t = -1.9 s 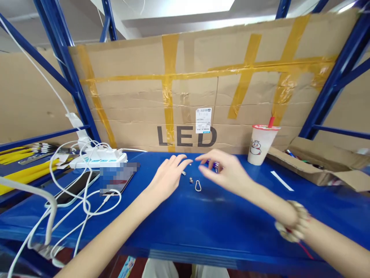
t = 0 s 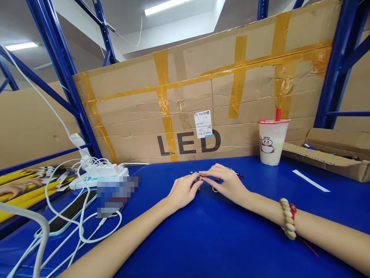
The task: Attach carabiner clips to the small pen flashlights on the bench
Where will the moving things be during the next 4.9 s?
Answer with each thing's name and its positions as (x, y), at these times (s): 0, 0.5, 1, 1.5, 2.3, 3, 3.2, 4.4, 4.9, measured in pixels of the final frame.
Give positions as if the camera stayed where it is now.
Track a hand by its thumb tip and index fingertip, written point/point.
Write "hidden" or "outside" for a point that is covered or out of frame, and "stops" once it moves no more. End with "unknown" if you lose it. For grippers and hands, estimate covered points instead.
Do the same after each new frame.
silver pen flashlight: (195, 179) (193, 176) (184, 171) (191, 175) (189, 175) (184, 171) (183, 170) (190, 175) (189, 170)
button cell battery: (191, 171) (191, 171) (191, 171) (197, 178) (193, 172) hidden hidden hidden hidden
left hand: (201, 181)/(202, 181) (198, 177)/(200, 176) (189, 171)/(188, 169) (194, 177)/(193, 174) (194, 176)/(195, 174) (189, 172)/(187, 170) (190, 172)/(187, 171) (195, 177)/(196, 175) (191, 172)/(193, 171)
right hand: (206, 179)/(200, 174) (202, 175)/(200, 175) (198, 176)/(196, 171) (198, 178)/(199, 179) (197, 174)/(192, 174) (194, 187)/(189, 171) (194, 186)/(189, 171) (198, 174)/(196, 175) (216, 165)/(212, 163)

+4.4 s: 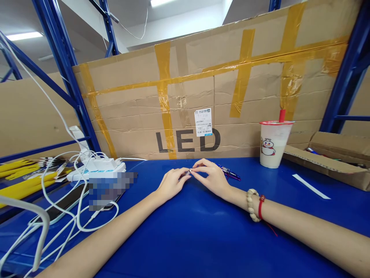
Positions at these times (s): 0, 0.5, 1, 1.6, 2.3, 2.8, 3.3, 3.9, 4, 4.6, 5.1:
silver pen flashlight: (186, 173) (185, 168) (193, 179) (201, 186) (202, 187) (204, 189) (206, 198) (201, 188) (202, 186) (206, 194) (203, 193)
small silver end cap: hidden (213, 179) (213, 178) (206, 186) (205, 187) (207, 188) (210, 197) (206, 187) (205, 185) (210, 194) (208, 192)
left hand: (190, 175)/(191, 173) (186, 171)/(189, 170) (194, 180)/(197, 178) (203, 188)/(207, 186) (201, 190)/(205, 188) (202, 191)/(207, 188) (205, 200)/(210, 197) (203, 190)/(207, 190) (203, 189)/(206, 191) (207, 197)/(208, 200) (206, 194)/(211, 192)
right hand: (193, 173)/(191, 173) (212, 164)/(209, 162) (212, 177)/(212, 176) (209, 189)/(206, 185) (207, 187)/(207, 185) (208, 188)/(209, 187) (210, 202)/(213, 199) (205, 191)/(208, 190) (207, 189)/(207, 183) (213, 194)/(213, 196) (208, 192)/(211, 195)

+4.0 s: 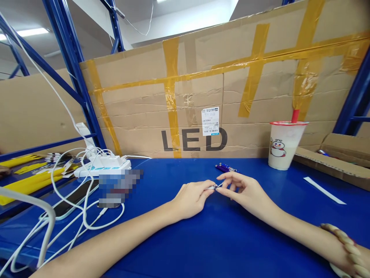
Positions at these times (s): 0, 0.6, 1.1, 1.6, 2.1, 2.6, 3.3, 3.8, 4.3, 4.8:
silver pen flashlight: (211, 187) (216, 195) (212, 193) (197, 178) (197, 180) (206, 186) (203, 184) (207, 187) (212, 186) (212, 185)
silver carabiner clip: (222, 187) (222, 187) (222, 187) (222, 187) (220, 191) (217, 192) (216, 191) (218, 192) (220, 177) (217, 179)
small silver end cap: (216, 186) (221, 195) (218, 193) (202, 174) (200, 174) (209, 183) (205, 179) (209, 183) (217, 185) (216, 184)
left hand: (212, 190)/(215, 191) (217, 198)/(218, 201) (216, 195)/(220, 193) (204, 175)/(205, 178) (210, 181)/(199, 185) (215, 188)/(207, 193) (214, 184)/(206, 190) (216, 187)/(208, 193) (218, 187)/(216, 190) (216, 186)/(214, 188)
right hand: (218, 190)/(216, 184) (224, 195)/(223, 197) (218, 193)/(221, 196) (223, 191)/(220, 190) (219, 192)/(221, 194) (217, 197)/(217, 197) (219, 194)/(210, 188) (219, 195)/(218, 199) (225, 182)/(217, 178) (223, 184)/(213, 179)

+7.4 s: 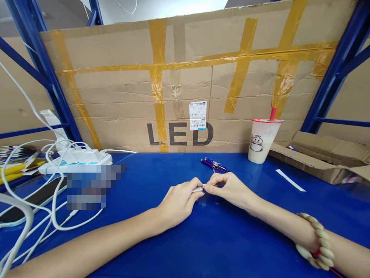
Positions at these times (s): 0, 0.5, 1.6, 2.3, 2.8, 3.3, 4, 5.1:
silver pen flashlight: (198, 189) (195, 184) (186, 177) (188, 181) (190, 184) (189, 182) (190, 181) (195, 186)
silver carabiner clip: (206, 188) (204, 185) (203, 186) (199, 186) (201, 192) (200, 191) (201, 182) (202, 176)
small silver end cap: hidden hidden (188, 170) (192, 176) (194, 179) (193, 178) (193, 176) (199, 182)
left hand: (201, 192)/(200, 193) (200, 183)/(200, 189) (197, 181)/(189, 181) (198, 181)/(192, 186) (199, 183)/(192, 190) (198, 182)/(190, 188) (202, 183)/(192, 188) (204, 187)/(200, 188)
right hand: (202, 187)/(205, 192) (202, 180)/(202, 180) (203, 188)/(204, 188) (199, 187)/(196, 183) (199, 197)/(202, 198) (201, 194)/(201, 195) (204, 186)/(206, 191) (205, 180)/(199, 179)

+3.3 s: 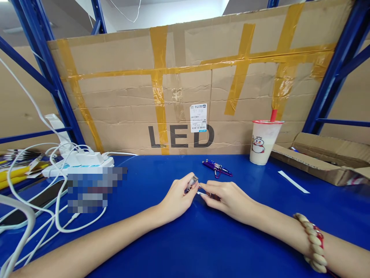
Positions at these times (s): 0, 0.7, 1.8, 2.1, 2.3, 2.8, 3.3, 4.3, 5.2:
silver pen flashlight: (191, 184) (192, 183) (197, 187) (195, 186) (195, 186) (192, 186) (193, 188) stops
silver carabiner clip: (202, 193) (202, 184) (203, 177) (203, 178) (203, 178) (202, 177) (206, 180) (213, 192) (212, 191)
small silver end cap: (195, 179) (195, 177) (201, 184) (199, 181) (199, 182) (196, 181) (199, 184) (203, 190) (202, 190)
left hand: (200, 183)/(192, 190) (204, 184)/(194, 189) (205, 188)/(201, 189) (206, 185)/(201, 189) (205, 183)/(200, 188) (202, 183)/(198, 185) (197, 191)/(196, 185) (193, 193)/(199, 188) (193, 191)/(199, 190)
right hand: (203, 195)/(203, 197) (206, 188)/(207, 193) (207, 182)/(200, 181) (207, 182)/(203, 184) (206, 182)/(204, 186) (207, 182)/(198, 178) (210, 180)/(202, 174) (215, 177)/(210, 173) (216, 177)/(208, 167)

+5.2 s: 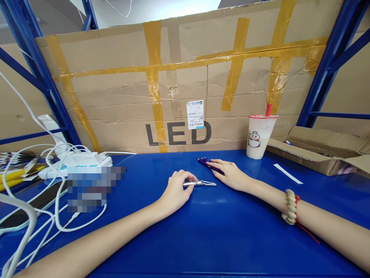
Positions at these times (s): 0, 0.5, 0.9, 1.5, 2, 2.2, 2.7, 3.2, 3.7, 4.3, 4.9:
silver pen flashlight: (192, 184) (194, 186) (196, 189) (196, 186) (196, 186) (197, 188) (197, 189) (199, 187) (199, 173) (205, 165) (207, 175)
silver carabiner clip: (210, 184) (212, 187) (215, 193) (210, 189) hidden hidden hidden hidden hidden hidden (218, 176)
bunch of purple pen flashlights: (210, 164) (204, 172) (201, 180) (200, 179) (198, 178) (197, 178) (195, 179) (195, 178) (195, 178) (195, 177) (185, 170)
small silver end cap: (200, 183) (203, 186) (204, 190) (204, 190) (203, 189) (203, 189) (205, 188) (207, 186) hidden hidden hidden
left hand: (192, 185)/(198, 183) (197, 188)/(199, 183) (200, 185)/(200, 172) (195, 180)/(200, 178) (192, 179)/(199, 175) (192, 181)/(199, 174) (191, 183)/(201, 178) (194, 181)/(200, 175) (192, 181)/(197, 174) (193, 182)/(192, 177) (178, 174)/(182, 169)
right hand: (213, 170)/(206, 162) (215, 177)/(200, 172) (216, 179)/(202, 182) (202, 195)/(197, 189) (207, 185)/(198, 185) (209, 187)/(200, 187) (202, 193)/(195, 188) (204, 192)/(200, 186) (205, 173)/(200, 173) (209, 164)/(202, 165) (203, 173)/(200, 176)

